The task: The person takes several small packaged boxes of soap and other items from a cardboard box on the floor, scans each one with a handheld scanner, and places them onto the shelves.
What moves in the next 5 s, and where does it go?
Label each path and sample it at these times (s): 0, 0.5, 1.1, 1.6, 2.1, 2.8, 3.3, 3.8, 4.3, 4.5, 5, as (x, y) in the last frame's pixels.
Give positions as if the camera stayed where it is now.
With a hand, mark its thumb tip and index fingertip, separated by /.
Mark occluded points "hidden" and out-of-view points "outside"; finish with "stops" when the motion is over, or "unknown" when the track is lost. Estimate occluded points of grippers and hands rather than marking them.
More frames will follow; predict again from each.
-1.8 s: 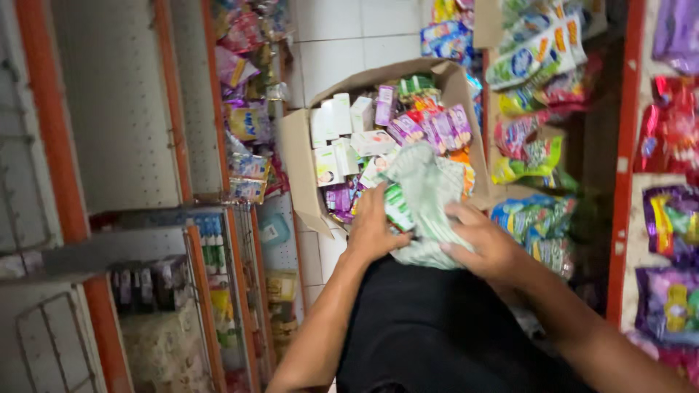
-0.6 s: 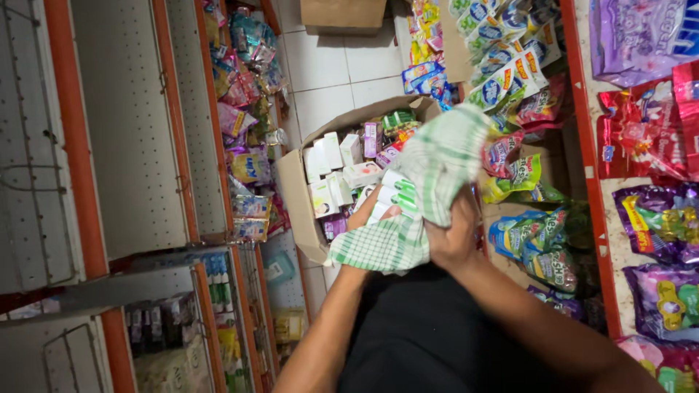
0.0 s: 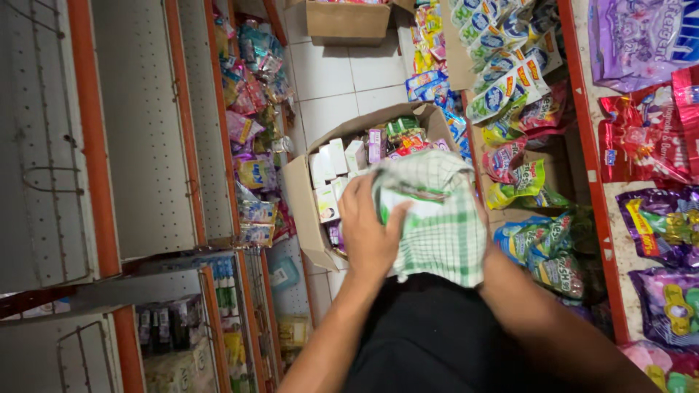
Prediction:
green and white soap multipack: (411, 204) (398, 195) (368, 181) (404, 204) (409, 224) (396, 168) (368, 247) (406, 261) (430, 318) (391, 370) outside
green and white checked cloth: (435, 222) (453, 257) (437, 239) (443, 197) (381, 191) (440, 166) (395, 199) (384, 213) (398, 209) (411, 171) (398, 192)
left hand: (404, 206)/(372, 176) (377, 197)/(374, 152) (388, 194)/(341, 165) (443, 240)/(371, 161) (399, 213)/(367, 162) (361, 190)/(358, 159) (362, 244)/(355, 189) (356, 243)/(368, 218) (400, 339)/(397, 272) outside/(341, 327) outside
right hand: (426, 196)/(398, 199) (430, 207)/(396, 203) (422, 211)/(390, 205) (429, 211)/(412, 178) (421, 159)/(395, 160) (441, 162)/(414, 147) (415, 182)/(381, 171) (406, 206)/(390, 208) (421, 180)/(415, 174) (447, 130)/(436, 118) outside

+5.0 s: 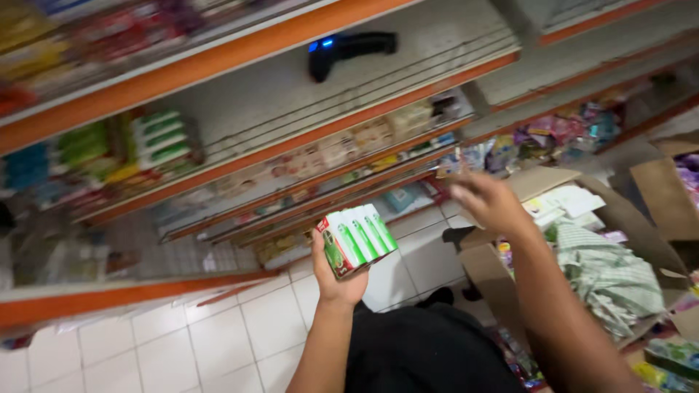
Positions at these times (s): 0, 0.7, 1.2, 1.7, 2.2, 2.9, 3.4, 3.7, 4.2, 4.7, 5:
green and white soap multipack: (356, 240) (232, 296) (178, 298) (169, 286) (190, 281) (227, 267) (241, 229) (265, 201) (256, 201) (212, 116) (204, 94)
black handheld barcode scanner: (347, 51) (347, 45) (367, 78) (275, 297) (314, 222) (345, 46) (339, 55) (358, 50) stops
left hand: (314, 231)/(340, 210) (200, 298)/(219, 272) (142, 311)/(172, 257) (130, 305)/(147, 254) (160, 304)/(177, 268) (194, 291)/(205, 264) (225, 254)/(208, 241) (261, 220)/(245, 199) (259, 241)/(238, 199) (210, 178)/(170, 159) (211, 189)/(171, 158)
right hand: (455, 192)/(454, 179) (352, 65)/(346, 33) (359, 115)/(366, 91) (260, 339)/(261, 318) (314, 253)/(309, 224) (348, 49)/(343, 18) (343, 46)/(356, 19) (291, 220)/(279, 163) (285, 218)/(273, 171) (222, 138)/(231, 71) (190, 81)/(193, 57)

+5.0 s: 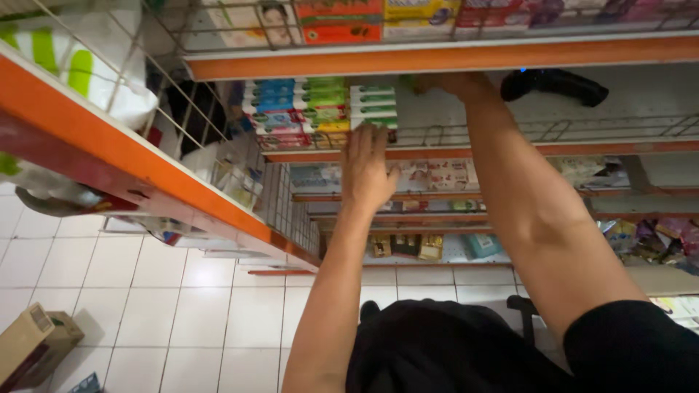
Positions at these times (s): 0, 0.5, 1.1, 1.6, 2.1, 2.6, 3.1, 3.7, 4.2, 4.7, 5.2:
green and white soap multipack: (415, 83) (381, 83) (377, 90) (377, 90) hidden hidden hidden hidden hidden hidden hidden
left hand: (396, 165)/(383, 126) (392, 174)/(380, 126) (399, 172)/(386, 127) (449, 252)/(439, 231) outside/(640, 392) (643, 392)/(631, 375) (681, 341)/(668, 333) (687, 383)/(687, 355) outside outside outside
right hand: (411, 68)/(414, 50) (395, 56)/(401, 42) (386, 109)/(387, 89) (526, 353)/(523, 349) outside outside outside outside outside outside outside

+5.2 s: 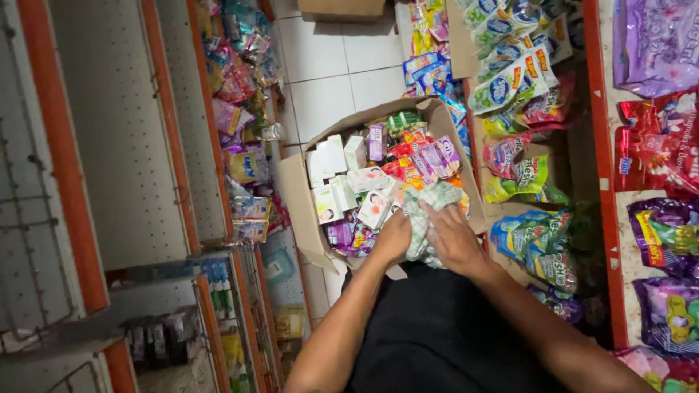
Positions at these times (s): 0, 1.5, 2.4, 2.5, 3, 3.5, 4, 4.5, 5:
green and white checked cloth: (430, 218) (436, 220) (408, 222) (403, 213) (352, 259) (370, 236) (410, 225) (421, 215) (413, 203)
purple Giv soap box: hidden (413, 211) (406, 258) (404, 251) (408, 264) (412, 279) (361, 236) (367, 261) (410, 246)
left hand: (410, 216)/(410, 214) (423, 219)/(413, 201) (418, 262)/(408, 233) (416, 261)/(395, 238) (368, 284)/(329, 278) (394, 261)/(376, 241) (352, 230)/(335, 212) (371, 252)/(339, 234) (407, 255)/(389, 235)
right hand: (430, 235)/(424, 204) (433, 233)/(426, 215) (398, 213)/(382, 209) (389, 211)/(376, 209) (343, 277)/(323, 274) (374, 247)/(351, 240) (399, 237)/(382, 224) (454, 207)/(449, 190) (428, 269)/(408, 241)

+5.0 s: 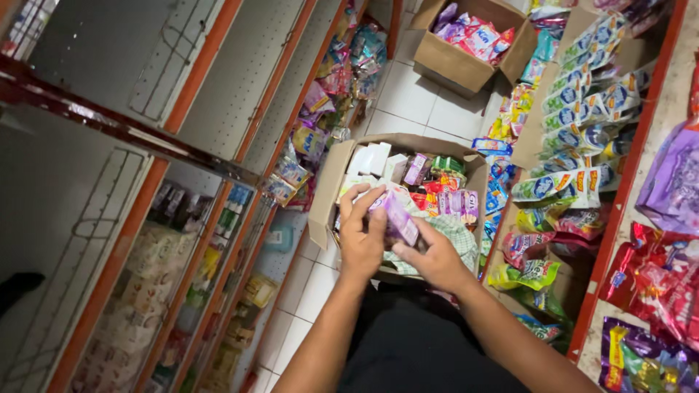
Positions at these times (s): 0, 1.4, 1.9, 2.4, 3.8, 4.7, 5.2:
black handheld barcode scanner: (17, 290) outside outside (172, 370) outside (11, 392) (24, 250)
purple Giv soap box: (395, 217) outside outside outside outside outside outside
left hand: (389, 211)/(383, 190) outside outside outside outside outside outside
right hand: (399, 250)/(396, 222) outside (20, 284)/outside outside outside outside (41, 252)/outside

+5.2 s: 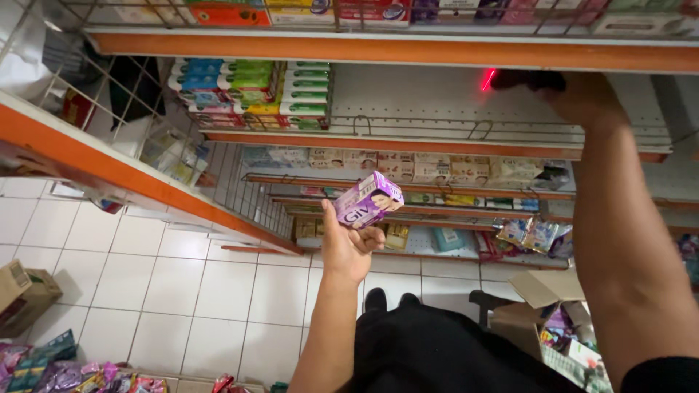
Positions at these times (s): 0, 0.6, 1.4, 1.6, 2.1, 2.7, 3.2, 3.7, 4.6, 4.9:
green and white checked cloth: (562, 366) (562, 366) (562, 366) (562, 366) (562, 366) (562, 366) outside outside outside outside
purple Giv soap box: (368, 201) (357, 138) (349, 110) (348, 110) (351, 112) (351, 112) hidden hidden hidden hidden
left hand: (323, 204)/(364, 197) (320, 133)/(343, 134) (270, 138)/(286, 132) (278, 169)/(296, 168) (317, 200)/(329, 200) (447, 307)/(443, 310) (554, 380)/(541, 371) (617, 380)/(598, 370) outside outside
right hand: (538, 94)/(551, 63) (528, 97)/(558, 57) (374, 112)/(364, 94) (368, 110)/(364, 98) (389, 114)/(399, 94) (505, 385)/(504, 383) outside outside outside outside

